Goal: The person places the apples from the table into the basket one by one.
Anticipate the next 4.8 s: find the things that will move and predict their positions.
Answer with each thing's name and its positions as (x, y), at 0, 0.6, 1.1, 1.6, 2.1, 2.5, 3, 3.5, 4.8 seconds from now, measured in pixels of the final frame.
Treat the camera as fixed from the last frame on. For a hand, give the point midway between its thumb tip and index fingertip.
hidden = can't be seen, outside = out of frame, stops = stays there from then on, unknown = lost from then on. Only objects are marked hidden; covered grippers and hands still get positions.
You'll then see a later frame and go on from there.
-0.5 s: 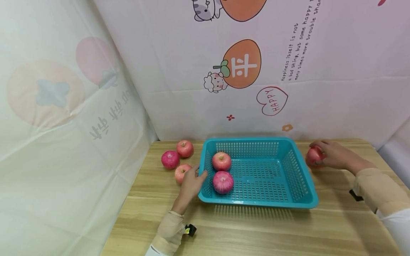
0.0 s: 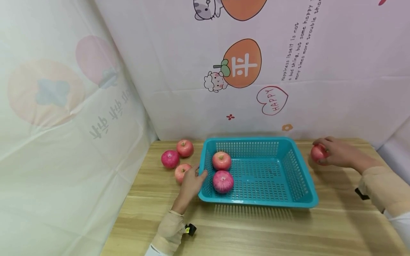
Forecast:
red apple: (320, 154) (318, 152) (318, 149) (317, 146) (314, 144) (311, 142) (308, 141) (304, 140) (288, 142)
right hand: (321, 154) (319, 152) (318, 150) (317, 147) (314, 145) (311, 144) (307, 142) (303, 142) (286, 145)

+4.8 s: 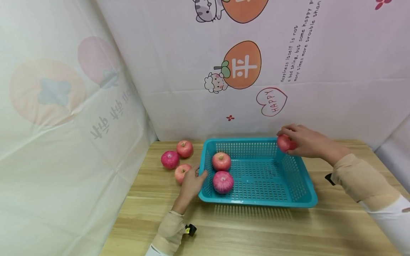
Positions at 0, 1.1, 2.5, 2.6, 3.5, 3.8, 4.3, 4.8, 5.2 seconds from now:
red apple: (287, 143) (274, 146) (263, 148) (262, 148) (255, 153) (254, 154) (250, 157) (247, 160) (246, 162)
right hand: (285, 145) (273, 148) (262, 150) (262, 151) (254, 155) (253, 156) (249, 159) (246, 161) (244, 163)

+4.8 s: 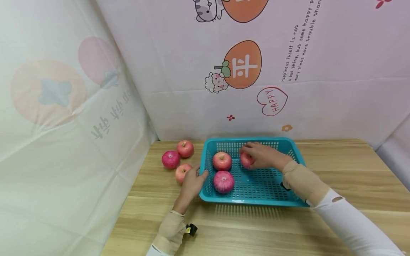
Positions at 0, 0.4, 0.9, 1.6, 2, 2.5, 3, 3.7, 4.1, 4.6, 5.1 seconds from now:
right hand: (247, 161) (245, 163) (244, 164) (245, 164) (245, 164) (247, 160) (255, 156) (273, 152) (284, 150) (300, 154) (303, 160)

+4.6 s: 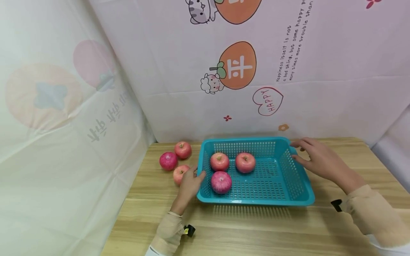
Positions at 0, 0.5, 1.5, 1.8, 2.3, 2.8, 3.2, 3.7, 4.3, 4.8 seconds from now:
left hand: (207, 168) (207, 168) (208, 169) (207, 168) (207, 168) (208, 169) (205, 166) (196, 164) (194, 167) (194, 169)
right hand: (296, 153) (300, 159) stops

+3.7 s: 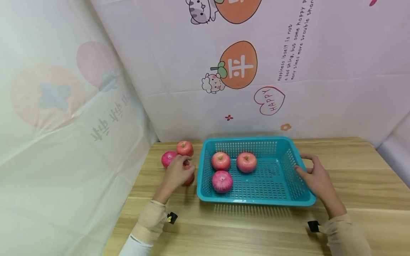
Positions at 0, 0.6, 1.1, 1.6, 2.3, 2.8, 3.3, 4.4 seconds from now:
red apple: (186, 176) (186, 176) (185, 175) (186, 174) (186, 174) (186, 173) (185, 171) (182, 165)
left hand: (197, 163) (195, 166) (195, 169) (195, 171) (195, 173) (195, 173) (194, 170) (191, 163)

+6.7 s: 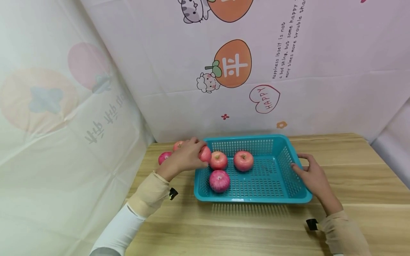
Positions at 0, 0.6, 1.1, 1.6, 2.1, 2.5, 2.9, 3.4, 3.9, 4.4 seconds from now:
red apple: (203, 155) (212, 156) (220, 158) (227, 160) (234, 166) (238, 170) (240, 172) (242, 175) (244, 179) (245, 180)
left hand: (211, 155) (221, 155) (229, 157) (235, 160) (242, 166) (247, 169) (249, 172) (250, 176) (252, 181) (253, 181)

